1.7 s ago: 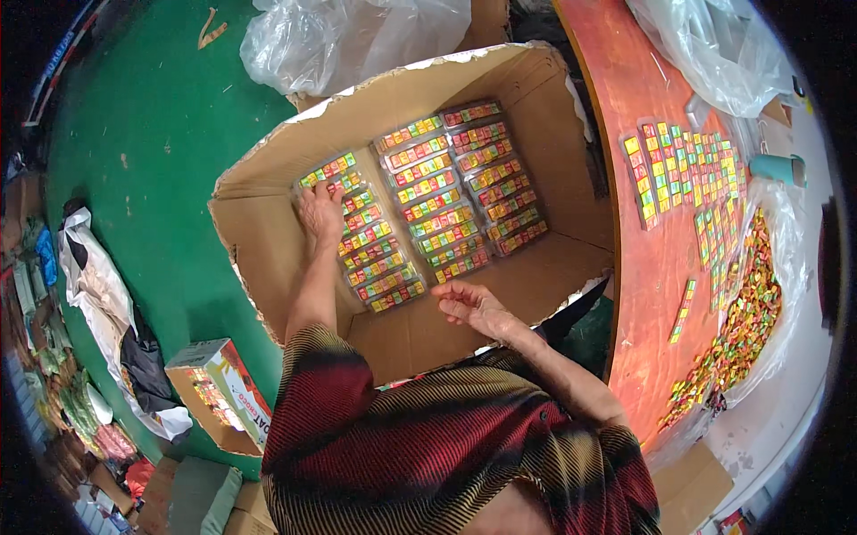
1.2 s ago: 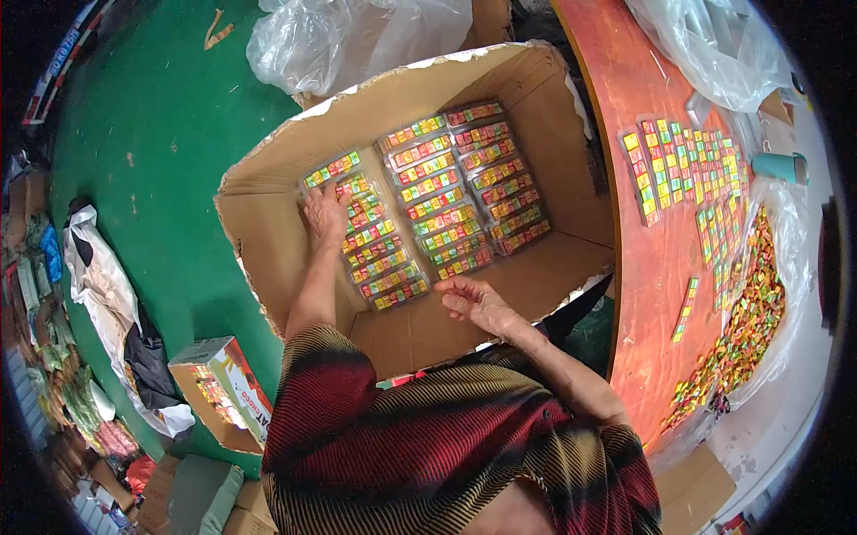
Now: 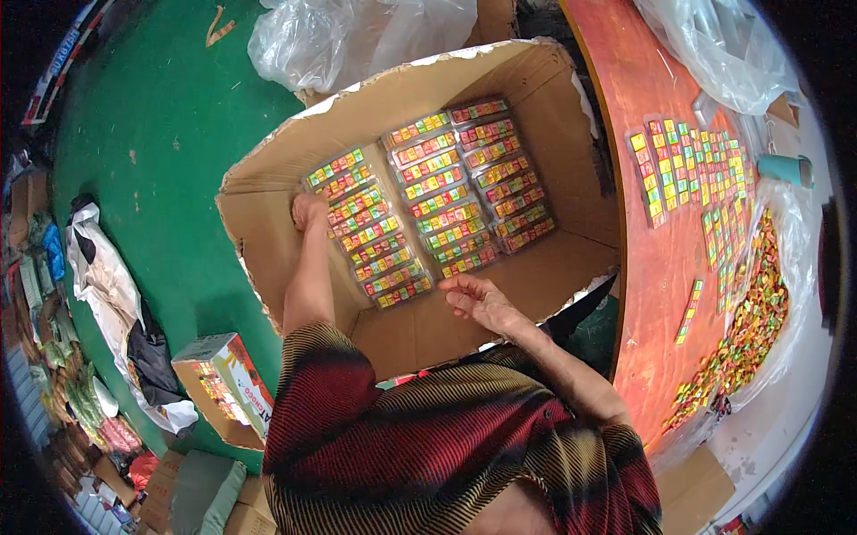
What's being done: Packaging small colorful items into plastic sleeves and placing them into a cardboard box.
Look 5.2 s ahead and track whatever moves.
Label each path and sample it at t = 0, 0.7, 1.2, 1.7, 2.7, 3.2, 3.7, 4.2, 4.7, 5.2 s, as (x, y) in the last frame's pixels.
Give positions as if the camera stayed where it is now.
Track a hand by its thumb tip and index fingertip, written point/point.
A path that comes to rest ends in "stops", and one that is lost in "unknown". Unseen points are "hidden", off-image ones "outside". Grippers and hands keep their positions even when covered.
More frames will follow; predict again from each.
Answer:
left hand: (332, 193)/(316, 202) (313, 203)/(313, 205) (316, 204)/(314, 207) (307, 203)/(305, 201) (387, 185)/(374, 166) (363, 182)/(350, 172) (353, 197)/(345, 200) (354, 191)/(344, 192) (352, 194)/(346, 196) (363, 195)/(351, 176)

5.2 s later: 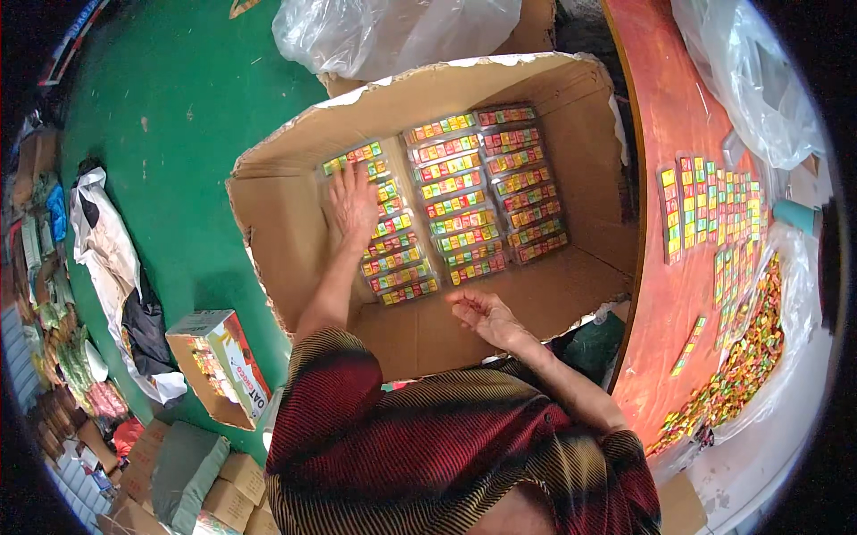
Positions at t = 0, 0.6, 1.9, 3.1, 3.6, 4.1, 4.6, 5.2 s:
clear sleeve of colorful packets: (690, 346) (690, 346) (690, 346) (690, 346) (690, 346) (690, 346) (633, 396) (647, 393)
clear sleeve of colorful packets: hidden hidden hidden (714, 306) (680, 356) (668, 404) stops
clear sleeve of colorful packets: hidden hidden hidden (720, 306) (689, 348) (675, 386) stops
clear sleeve of colorful packets: hidden hidden hidden (717, 268) (690, 326) (686, 394) stops
clear sleeve of colorful packets: hidden hidden hidden (719, 260) (695, 309) (691, 367) stops
clear sleeve of colorful packets: hidden hidden hidden (726, 255) (704, 297) (698, 344) stops
left hand: (376, 188)/(365, 167) (403, 219)/(385, 188) (375, 198)/(354, 175) (703, 286)/(719, 260) (677, 328)/(697, 300) (685, 344)/(697, 323) (625, 377)/(652, 361) (644, 372)/(658, 363)
right hand: (455, 310)/(448, 303) (459, 318)/(455, 305) (471, 332)/(467, 310) (708, 298)/(721, 297) (673, 342)/(689, 337) (647, 409)/(663, 404) (615, 414)/(632, 413) (639, 405)/(649, 400)

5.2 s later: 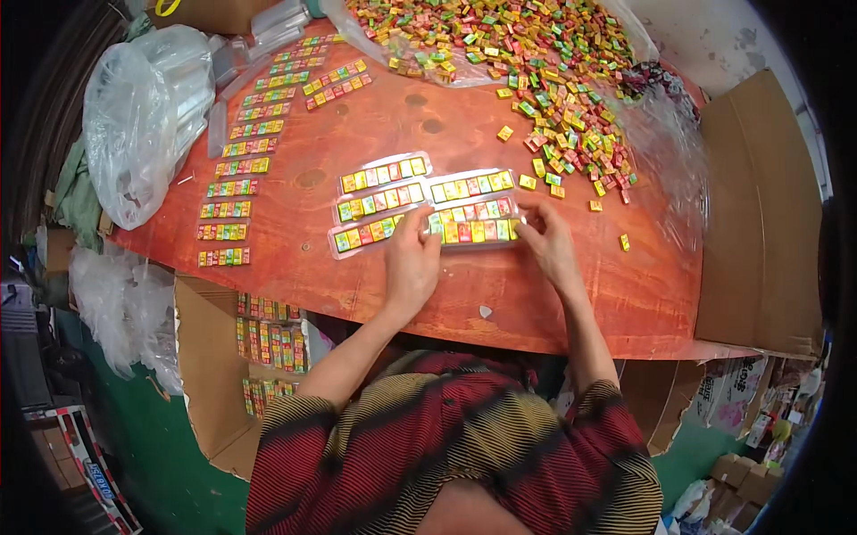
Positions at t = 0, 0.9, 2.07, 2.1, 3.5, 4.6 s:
clear sleeve of colorful packets: (477, 231) (508, 242) (480, 197) (484, 200) (488, 267) (394, 245)
clear sleeve of colorful packets: (473, 211) (504, 227) hidden hidden hidden hidden
clear sleeve of colorful packets: (471, 186) (471, 186) (484, 207) (486, 211) hidden hidden
clear sleeve of colorful packets: (374, 233) (374, 233) (374, 233) (374, 233) (374, 233) (389, 254)
left hand: (434, 242)/(430, 219) (484, 245)/(470, 214) (447, 204)/(440, 190) (451, 208)/(445, 192) (459, 265)/(442, 241) (371, 251)/(346, 226)
right hand: (519, 229)/(521, 210) (540, 239)/(540, 227) (517, 192)/(521, 194) (521, 197)/(524, 199) (521, 263)/(527, 248) (424, 240)/(435, 218)

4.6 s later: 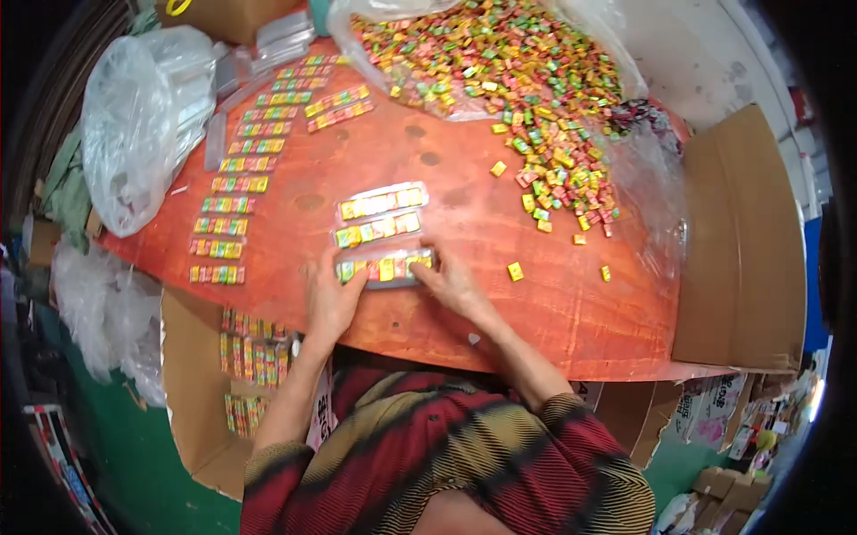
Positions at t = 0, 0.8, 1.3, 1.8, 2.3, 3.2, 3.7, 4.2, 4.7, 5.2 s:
clear sleeve of colorful packets: (386, 269) (386, 232) (390, 207) (414, 195) (413, 217) (419, 264) (367, 311) (244, 369) (334, 313) (320, 317)
clear sleeve of colorful packets: (382, 202) (382, 202) (394, 220) hidden hidden hidden hidden hidden hidden hidden
left hand: (364, 274)/(340, 248) (370, 236)/(342, 217) (372, 212)/(344, 196) (392, 176)/(337, 173) (401, 185)/(357, 191) (398, 252)/(383, 245) (351, 322)/(347, 302) (271, 356)/(276, 345) (354, 313)/(346, 308) (346, 308)/(332, 302)
right hand: (415, 264)/(426, 243) (420, 228)/(433, 212) (427, 200)/(435, 186) (437, 195)/(425, 187) (424, 212)/(420, 199) (395, 297)/(417, 231) (347, 365)/(357, 271) (352, 343)/(334, 276) (382, 351)/(368, 313) (387, 356)/(371, 319)

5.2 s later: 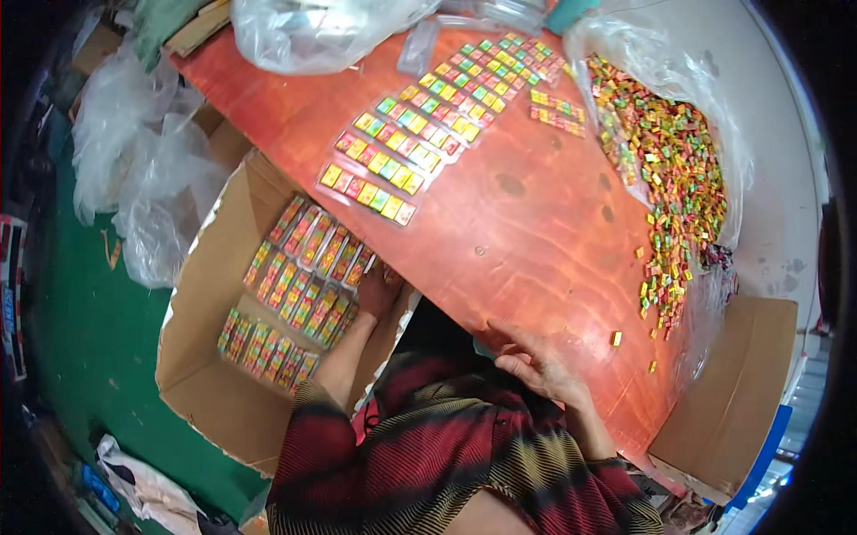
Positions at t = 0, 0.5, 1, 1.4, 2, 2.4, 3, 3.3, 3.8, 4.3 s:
clear sleeve of colorful packets: (367, 195) (367, 195) (367, 195) (363, 200) (414, 245) (495, 321) (535, 337) (535, 337) (531, 336) (523, 343)
clear sleeve of colorful packets: (380, 163) (380, 163) (380, 163) (420, 204) (470, 259) (499, 292) (546, 311) stops
clear sleeve of colorful packets: (398, 142) (398, 142) (398, 142) (433, 180) (479, 232) (505, 264) (552, 286) stops
clear sleeve of colorful packets: (419, 126) (419, 126) (419, 126) (452, 160) (495, 210) (520, 241) (566, 267) stops
clear sleeve of colorful packets: (441, 112) (441, 112) (441, 112) (471, 144) (511, 189) (534, 219) (582, 252) stops
clear sleeve of colorful packets: (457, 99) (457, 99) (457, 99) (462, 109) (469, 123) (545, 201) (592, 234) stops
left hand: (405, 277)/(391, 264) (400, 279)/(380, 258) (292, 272)/(286, 264) (396, 179)/(388, 133) (454, 222)/(432, 171) (535, 310)/(518, 259) (535, 302)/(526, 256) (489, 321)/(485, 281) (491, 327)/(495, 285) (485, 332)/(493, 296)
right hand: (500, 366)/(497, 323) (518, 343)/(515, 302) (480, 199)/(492, 154) (405, 132)/(420, 97) (444, 169)/(450, 131) (518, 256)/(525, 215) (595, 294)/(612, 269) (564, 358)/(583, 340) (549, 355)/(570, 336) (544, 356)/(560, 338)

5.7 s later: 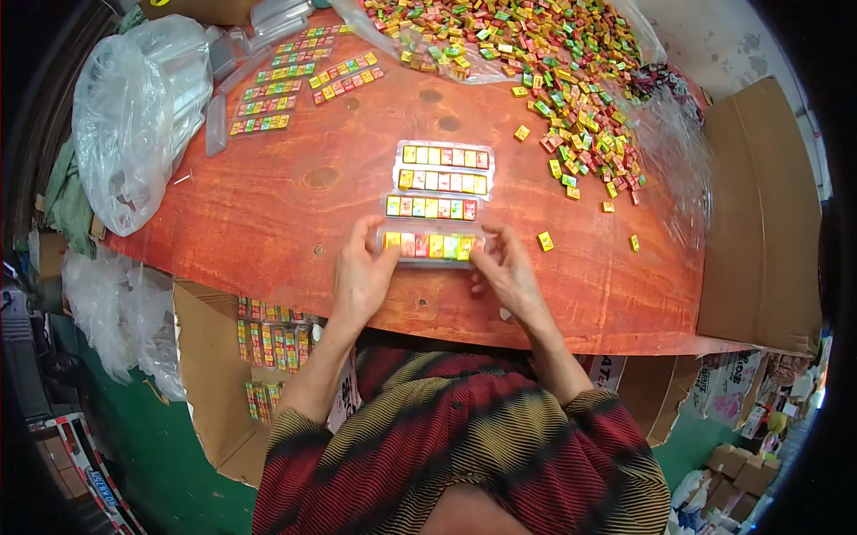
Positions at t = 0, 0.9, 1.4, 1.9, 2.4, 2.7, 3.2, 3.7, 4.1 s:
clear sleeve of colorful packets: (433, 246) (447, 181) (455, 161) (445, 153) (439, 171) (425, 180) (339, 203) (255, 332) (341, 298)
clear sleeve of colorful packets: (433, 207) (447, 195) hidden hidden hidden hidden hidden hidden hidden
clear sleeve of colorful packets: (443, 182) (447, 199) hidden hidden hidden hidden hidden hidden hidden
clear sleeve of colorful packets: (445, 156) (445, 156) (455, 174) hidden hidden hidden hidden hidden hidden
left hand: (398, 246)/(384, 220) (414, 182)/(397, 168) (420, 162)/(406, 150) (433, 139)/(381, 131) (450, 148)/(451, 156) (433, 170)/(428, 173) (359, 178)/(366, 173) (260, 323)/(262, 312) (348, 289)/(337, 279)
right hand: (474, 246)/(482, 228) (489, 193)/(498, 179) (494, 169)/(497, 157) (477, 174)/(462, 146) (442, 195)/(445, 159) (425, 212)/(432, 165) (356, 249)/(375, 169) (392, 221)/(393, 181) (409, 234)/(404, 206)

